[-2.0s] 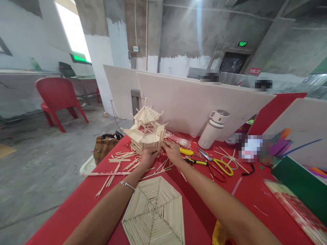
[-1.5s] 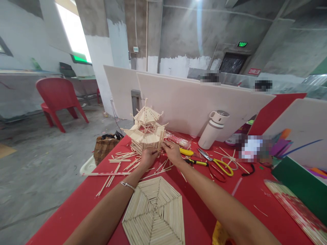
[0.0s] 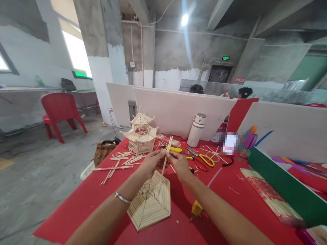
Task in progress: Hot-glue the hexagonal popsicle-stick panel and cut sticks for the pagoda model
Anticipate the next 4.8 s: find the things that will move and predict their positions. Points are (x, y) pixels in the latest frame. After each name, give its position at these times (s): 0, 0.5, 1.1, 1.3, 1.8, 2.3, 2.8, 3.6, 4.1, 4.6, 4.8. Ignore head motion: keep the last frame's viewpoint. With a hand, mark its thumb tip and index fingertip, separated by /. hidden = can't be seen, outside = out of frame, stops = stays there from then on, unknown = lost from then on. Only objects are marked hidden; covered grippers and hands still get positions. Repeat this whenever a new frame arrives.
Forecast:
black and yellow pliers: (182, 158) (182, 158) (182, 158) (182, 158) (182, 158) (181, 157) (174, 163) (169, 163) stops
small bunch of wooden sticks: (167, 156) (173, 155) (174, 153) (174, 152) (165, 151) (159, 148) (156, 144) (160, 146) (152, 143) (156, 154) (155, 150)
left hand: (167, 150)/(168, 157) (172, 160)/(173, 160) (170, 159)/(173, 156) (170, 158)/(173, 155) (163, 154)/(162, 159) (159, 151)/(157, 156) (157, 146)/(155, 151) (160, 149)/(158, 157) (154, 143)/(152, 149) (163, 151)/(160, 156) (162, 150)/(154, 160)
right hand: (166, 153)/(163, 155) (168, 160)/(169, 167) (169, 157)/(169, 165) (168, 156)/(169, 165) (181, 171)/(184, 154) (182, 164)/(185, 163) (180, 180)/(172, 172) (174, 178)/(168, 164) (174, 177)/(169, 164) (176, 177)/(170, 161) (175, 177)/(169, 160)

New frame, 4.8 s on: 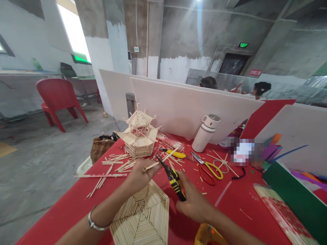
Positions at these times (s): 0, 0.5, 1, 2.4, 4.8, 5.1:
black and yellow pliers: (174, 180) (179, 178) (181, 184) (177, 178) (194, 171) (193, 171)
small bunch of wooden sticks: (153, 165) (157, 161) (155, 160) (156, 160) (152, 155) (152, 157)
left hand: (162, 166)/(151, 178) (164, 162)/(158, 172) (165, 164)/(159, 172) (164, 163)/(157, 170) (153, 160)/(148, 164) (150, 163)/(146, 167)
right hand: (176, 203)/(171, 177) (182, 205)/(174, 184) (189, 214)/(175, 195) (183, 201)/(174, 178) (200, 186)/(196, 168) (194, 181)/(200, 166)

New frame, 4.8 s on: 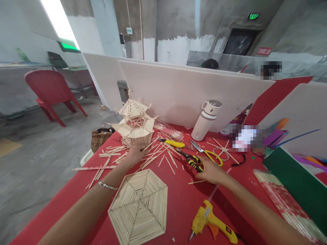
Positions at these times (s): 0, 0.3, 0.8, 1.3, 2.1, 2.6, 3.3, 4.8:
black and yellow pliers: (192, 161) (191, 160) (196, 162) (196, 162) (196, 162) (196, 162) (196, 162) (171, 171)
small bunch of wooden sticks: (148, 146) (148, 148) (154, 146) (162, 145) (170, 159) (170, 160) (170, 165) (139, 162)
left hand: (150, 151)/(144, 155) (147, 154)/(143, 159) (145, 165)/(145, 165) (162, 154)/(162, 160) (165, 171)/(167, 174) (168, 173)/(169, 174) (169, 172)/(167, 177) (141, 169)/(139, 174)
right hand: (197, 174)/(194, 157) (192, 169)/(199, 155) (170, 169)/(170, 164) (159, 149)/(158, 154) (167, 166)/(169, 171) (168, 164)/(169, 172) (168, 168)/(168, 171) (177, 192)/(163, 170)

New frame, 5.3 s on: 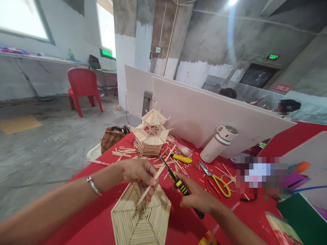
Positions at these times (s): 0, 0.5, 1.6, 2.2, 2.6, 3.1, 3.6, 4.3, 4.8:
black and yellow pliers: (179, 183) (179, 188) (178, 185) (176, 188) (176, 191) (174, 214) outside (181, 208) (187, 199)
small bunch of wooden sticks: (156, 176) (154, 184) (163, 170) (166, 171) (166, 173) (154, 189) (121, 217) (98, 197) (114, 192)
left hand: (157, 184)/(155, 189) (156, 192)/(157, 199) (166, 174)/(157, 187) (165, 177)/(161, 187) (162, 178)/(159, 190) (158, 190)/(154, 196) (132, 216)/(134, 220) (107, 192)/(101, 202) (117, 190)/(109, 198)
right hand: (184, 205)/(169, 178) (184, 212)/(168, 185) (179, 205)/(170, 179) (180, 208)/(171, 174) (180, 211)/(170, 184) outside/(159, 209) outside (180, 234)/(176, 217) (190, 215)/(189, 207)

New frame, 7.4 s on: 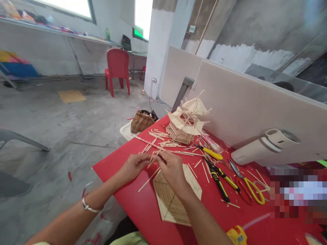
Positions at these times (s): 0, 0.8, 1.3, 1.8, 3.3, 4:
black and yellow pliers: (216, 174) (216, 174) (216, 174) (223, 171) (185, 167) hidden
small bunch of wooden sticks: (152, 161) (156, 156) (167, 151) (199, 147) (175, 144) (175, 145)
left hand: (151, 162)/(154, 163) (153, 166)/(157, 165) (160, 161)/(161, 164) (183, 151)/(180, 159) (162, 147)/(164, 146) (158, 150)/(161, 154)
right hand: (155, 156)/(153, 157) (154, 159)/(152, 160) (186, 160)/(185, 152) (224, 179)/(223, 177) (182, 177)/(180, 167) unknown

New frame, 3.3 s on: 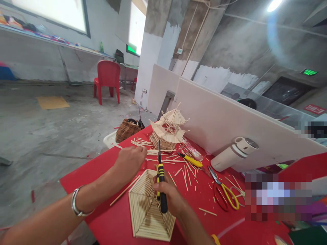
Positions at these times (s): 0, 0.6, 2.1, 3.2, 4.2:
small bunch of wooden sticks: (151, 152) (151, 153) (148, 162) (150, 159) (146, 159)
left hand: (139, 156)/(142, 155) (136, 159)/(139, 163) (144, 172)/(139, 178) (148, 163)/(146, 169) (148, 161)/(144, 166)

